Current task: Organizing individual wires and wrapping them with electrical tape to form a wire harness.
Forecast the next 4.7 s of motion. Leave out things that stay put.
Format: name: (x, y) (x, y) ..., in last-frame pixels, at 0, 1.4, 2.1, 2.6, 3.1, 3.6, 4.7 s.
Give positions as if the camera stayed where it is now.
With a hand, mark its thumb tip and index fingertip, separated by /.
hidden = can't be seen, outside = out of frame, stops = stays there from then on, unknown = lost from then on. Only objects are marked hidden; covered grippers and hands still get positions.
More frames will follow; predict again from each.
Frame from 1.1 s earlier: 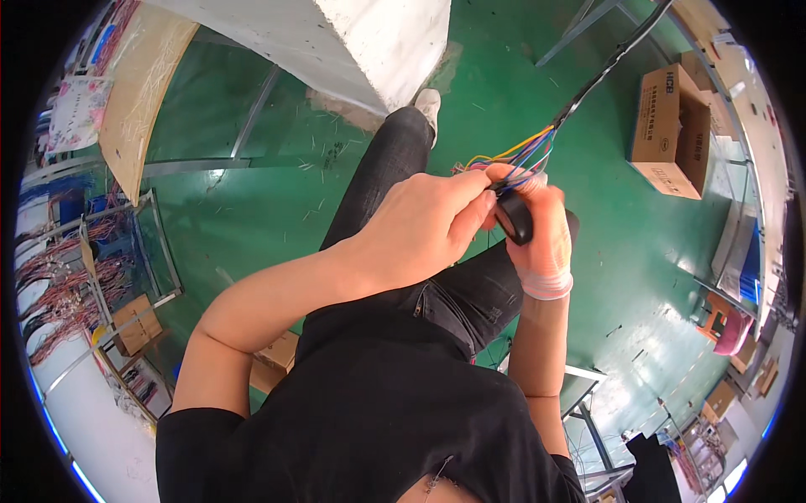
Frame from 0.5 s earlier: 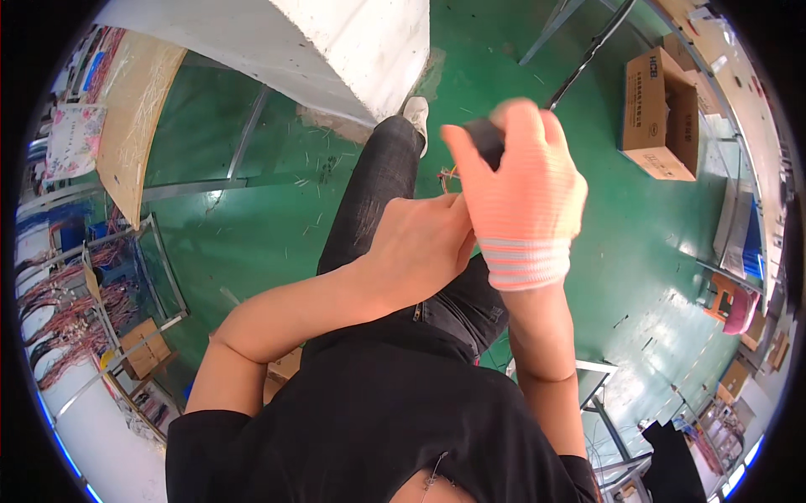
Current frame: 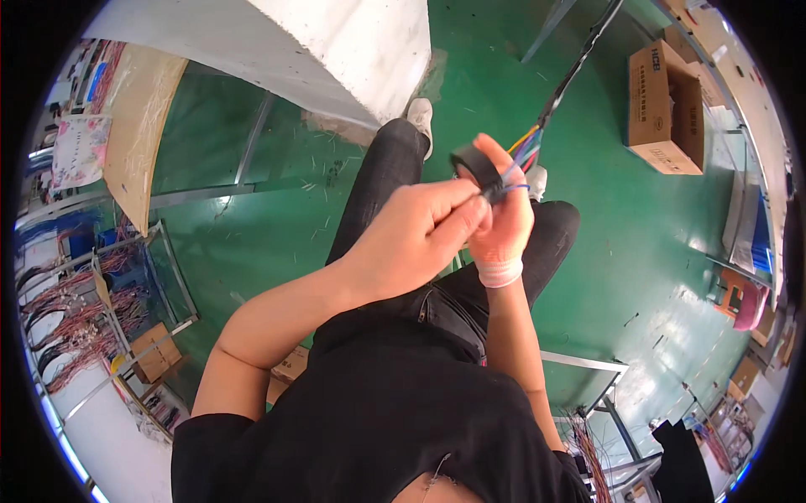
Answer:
black electrical tape roll: (477, 171) (482, 218) (496, 171) (500, 210) (499, 253) hidden (525, 234)
multicolored wire harness: (529, 145) (524, 167) (527, 169) (533, 176) (545, 183) (536, 174) (530, 160)
left hand: (479, 215)/(469, 234) (467, 198)/(499, 175) (500, 227)/(488, 217) (504, 186)/(495, 164) (514, 221)/(512, 212) (514, 206)/(502, 216) (484, 184)/(468, 205)
right hand: (473, 207)/(495, 168) (507, 219)/(509, 223) (504, 226)/(506, 224) (509, 235)/(509, 232) (505, 228)/(503, 197) (520, 297)/(521, 291) (515, 208)/(524, 201)

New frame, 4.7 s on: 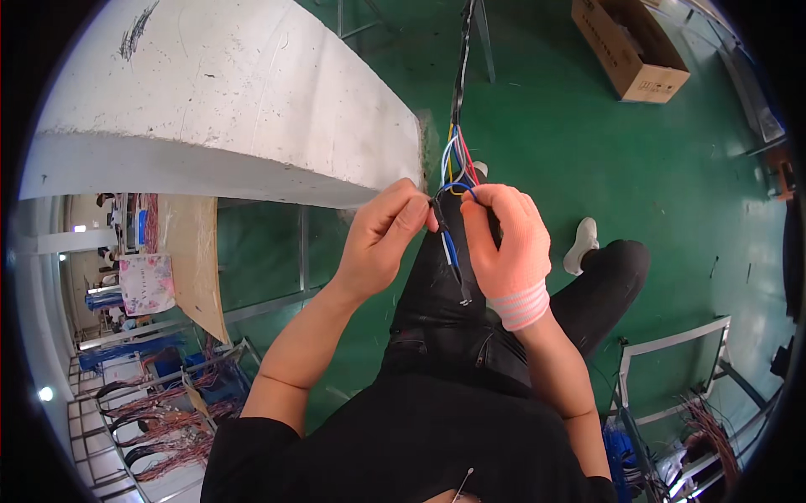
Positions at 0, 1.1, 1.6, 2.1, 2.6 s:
black electrical tape roll: (494, 226) (512, 209) (525, 207) (515, 245) (514, 246)
multicolored wire harness: (456, 163) (469, 161) (476, 160) (477, 163) (472, 165)
left hand: (418, 202)/(427, 225) (427, 200)/(442, 225) (428, 192)/(457, 204) (438, 196)/(475, 193) (440, 199)/(472, 194)
right hand: (473, 209)/(476, 199) (492, 192)/(493, 183) (508, 194)/(509, 184) (503, 205)/(492, 209) (493, 201)/(484, 211)

